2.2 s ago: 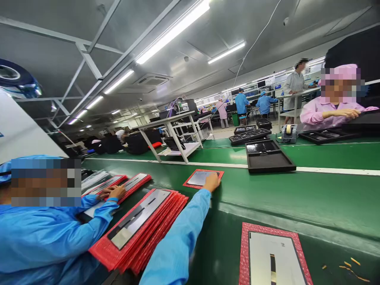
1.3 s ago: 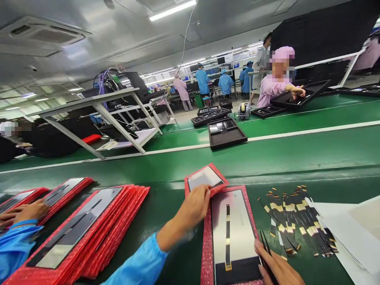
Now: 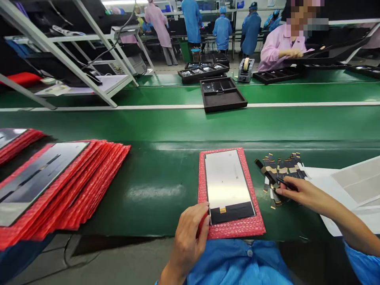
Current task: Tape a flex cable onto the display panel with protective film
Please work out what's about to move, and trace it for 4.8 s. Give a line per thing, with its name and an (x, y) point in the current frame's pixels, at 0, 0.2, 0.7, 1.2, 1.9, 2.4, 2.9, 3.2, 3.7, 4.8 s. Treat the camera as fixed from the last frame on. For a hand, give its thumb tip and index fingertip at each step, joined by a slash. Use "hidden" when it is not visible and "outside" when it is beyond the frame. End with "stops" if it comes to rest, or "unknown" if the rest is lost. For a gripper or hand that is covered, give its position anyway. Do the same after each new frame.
black flex cable with gold bands: hidden (271, 171) (270, 175) (261, 169) (221, 179) (220, 180) (220, 179) (219, 180) (220, 181) (236, 180)
black tweezers: (285, 184) (295, 181) (293, 182) (270, 181) (227, 189) (226, 190) (226, 190) (226, 189) (225, 189) (288, 220)
left hand: (210, 222)/(211, 208) (214, 225)/(219, 213) (221, 222)/(226, 208) (221, 221)/(224, 210) (219, 223)/(220, 219) (219, 223)/(220, 219) (219, 225)/(223, 209) (218, 225)/(224, 210) (223, 231)/(225, 216) (218, 230)/(221, 212)
right hand: (278, 191)/(285, 193) (279, 185)/(280, 186) (281, 190)/(286, 191) (256, 190)/(259, 190) (220, 203)/(223, 205) (220, 204)/(223, 206) (219, 204)/(223, 206) (220, 200)/(221, 201) (222, 201)/(222, 201) (282, 215)/(276, 231)

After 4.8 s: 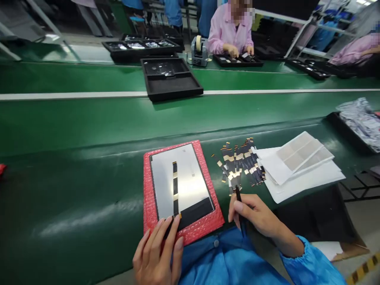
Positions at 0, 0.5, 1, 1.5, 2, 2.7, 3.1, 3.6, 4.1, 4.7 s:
black tweezers: (240, 207) (294, 187) (319, 189) (336, 185) (313, 158) (308, 158) (310, 158) (329, 177) outside (271, 207)
gray protective film strip: (291, 147) (291, 147) (291, 147) (291, 147) (291, 147) (291, 147) (291, 147) (293, 165) (311, 190) (218, 201)
right hand: (234, 205)/(232, 221) (286, 194)/(281, 189) (311, 189)/(308, 184) (330, 184)/(322, 181) (305, 162)/(308, 162) (300, 159)/(299, 160) (302, 162)/(301, 167) (318, 178)/(315, 178) (364, 211)/(366, 214) (252, 210)/(254, 214)

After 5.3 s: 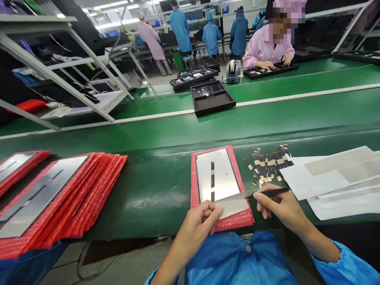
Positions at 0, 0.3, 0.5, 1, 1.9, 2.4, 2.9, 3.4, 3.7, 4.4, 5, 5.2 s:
black tweezers: (268, 193) (262, 193) (261, 195) (261, 195) (261, 194) (261, 195) (260, 194) (261, 194) (261, 194) (261, 194) (264, 196) (256, 197)
left hand: (223, 210)/(215, 222) (221, 208)/(213, 219) (221, 209)/(214, 221) (222, 210)/(216, 219) (222, 210)/(216, 219) (221, 210)/(216, 216) (221, 210)/(216, 217) (221, 210)/(216, 216) (221, 210)/(216, 216) (222, 211)/(217, 217) (223, 211)/(220, 215) (223, 211)/(220, 216)
right hand: (255, 196)/(257, 203) (250, 197)/(251, 202) (249, 197)/(250, 203) (248, 197)/(250, 203) (248, 197)/(247, 200) (248, 198)/(247, 200) (247, 197)/(247, 201) (248, 197)/(247, 200) (248, 197)/(247, 199) (248, 197)/(247, 199) (253, 196)/(247, 192) (253, 204)/(243, 195)

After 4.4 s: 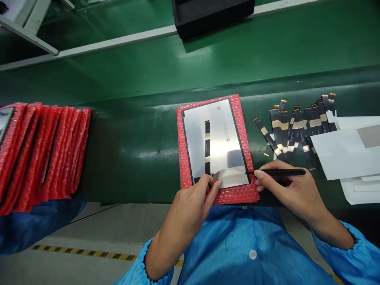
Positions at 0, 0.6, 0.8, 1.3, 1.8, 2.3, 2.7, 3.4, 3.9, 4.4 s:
black tweezers: (279, 173) (286, 179) (272, 178) (262, 177) (258, 177) (260, 177) (256, 175) (267, 186) (259, 189) (258, 183)
left hand: (220, 187)/(214, 191) (222, 186)/(217, 190) (222, 185)/(218, 189) (222, 184)/(218, 185) (224, 186)/(223, 171) (227, 200)/(229, 181) (224, 210)/(225, 186) (232, 209)/(234, 188) (218, 211)/(216, 190) (223, 199)/(222, 180)
right hand: (258, 174)/(257, 176) (267, 176)/(258, 169) (265, 184)/(252, 174) (252, 185)/(241, 172) (255, 189)/(240, 177) (254, 188)/(241, 178) (259, 189)/(240, 179) (265, 199)/(248, 191) (257, 200)/(240, 193) (253, 196)/(237, 187)

